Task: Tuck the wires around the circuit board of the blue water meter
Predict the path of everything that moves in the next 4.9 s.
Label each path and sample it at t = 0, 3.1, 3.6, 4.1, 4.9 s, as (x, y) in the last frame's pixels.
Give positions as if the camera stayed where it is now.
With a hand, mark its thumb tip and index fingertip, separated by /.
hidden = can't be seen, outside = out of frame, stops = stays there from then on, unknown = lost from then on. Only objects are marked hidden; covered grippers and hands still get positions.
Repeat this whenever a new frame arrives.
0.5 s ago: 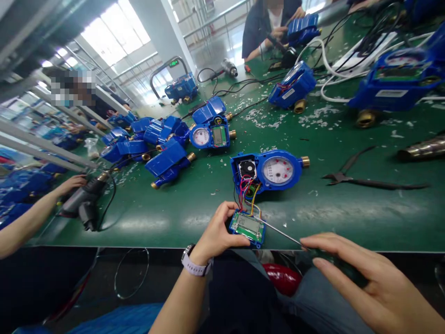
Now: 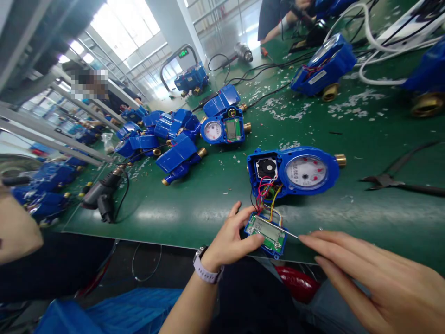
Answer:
circuit board display module with wires: (266, 234) (270, 255) stops
green-handled screwdriver: (309, 242) hidden (303, 248) (308, 249) (300, 261)
left hand: (266, 239)/(261, 210) (281, 273)/(265, 231) stops

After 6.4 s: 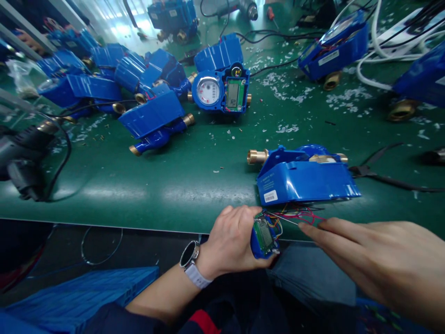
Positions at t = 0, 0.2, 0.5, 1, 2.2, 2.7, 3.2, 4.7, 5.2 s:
green-handled screwdriver: (302, 225) (304, 222) (306, 218) (312, 230) (296, 223) (302, 226) (327, 234) hidden (313, 291)
left hand: (273, 251)/(262, 214) (274, 254)/(263, 214) (271, 258)/(264, 215) (269, 254)/(264, 216) (271, 262)/(264, 216) (269, 260)/(267, 219) (270, 258)/(268, 218) (272, 261)/(269, 216) (280, 272)/(267, 217)

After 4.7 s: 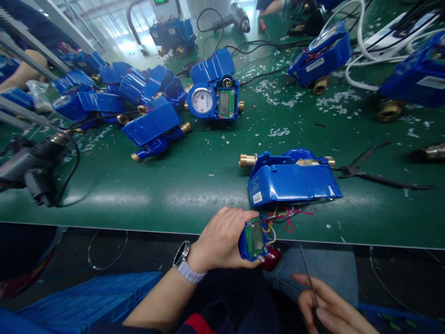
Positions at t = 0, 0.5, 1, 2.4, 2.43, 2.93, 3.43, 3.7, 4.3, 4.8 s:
circuit board display module with wires: (253, 238) (253, 241) (252, 239) (253, 241) (253, 241) (253, 243) (271, 251) (276, 253) (272, 250) (267, 249)
green-handled screwdriver: hidden (297, 286) (298, 278) (293, 269) (292, 270) (332, 268) (336, 274) (337, 271) (311, 263) (299, 259)
left hand: (262, 259)/(257, 216) (268, 269)/(255, 217) (266, 267)/(255, 216) (270, 272)/(255, 218) (270, 272)/(255, 218) (270, 282)/(257, 218) (281, 251)/(258, 227) (266, 232)/(263, 231) (259, 233)/(253, 233) (246, 232)/(249, 232)

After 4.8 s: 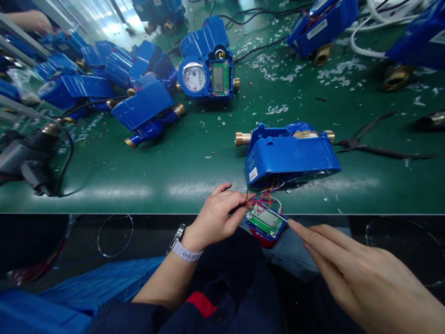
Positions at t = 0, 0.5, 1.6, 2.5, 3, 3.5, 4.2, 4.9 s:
circuit board display module with wires: (265, 221) (263, 215) (262, 211) (264, 215) (262, 215) (267, 217) stops
green-handled screwdriver: (296, 226) (283, 219) (281, 217) (280, 219) (278, 216) (283, 219) (298, 229) (309, 230)
left hand: (244, 207)/(247, 207) (259, 229)/(251, 207) (261, 231)/(253, 192) (263, 238)/(253, 195) (261, 236)/(254, 196) (263, 235)/(257, 195) (264, 235)/(258, 197) (285, 251)/(258, 191)
right hand: (334, 249)/(291, 230) (322, 256)/(283, 223) (309, 241)/(281, 217) (317, 253)/(283, 222) (315, 238)/(278, 217) (311, 241)/(283, 217) (298, 232)/(283, 216) (309, 235)/(290, 217)

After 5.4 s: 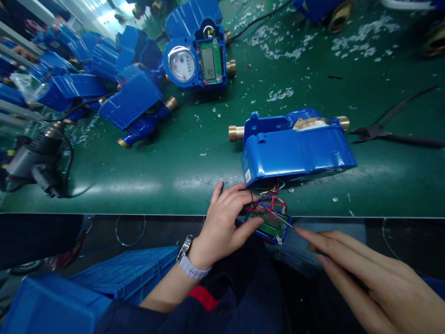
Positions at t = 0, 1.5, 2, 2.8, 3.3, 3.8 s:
blue water meter body: (296, 148) (296, 148) (296, 148) (278, 119) (262, 116) (280, 101)
circuit board display module with wires: (269, 223) (271, 228) (297, 236) (326, 88) (268, 39) (235, 86)
green-handled screwdriver: (309, 240) hidden outside hidden hidden hidden
left hand: (264, 223)/(258, 201) (272, 252)/(260, 205) (302, 274)/(270, 205) (241, 76)/(247, 79) (229, 90)/(229, 83) (223, 103)/(222, 64)

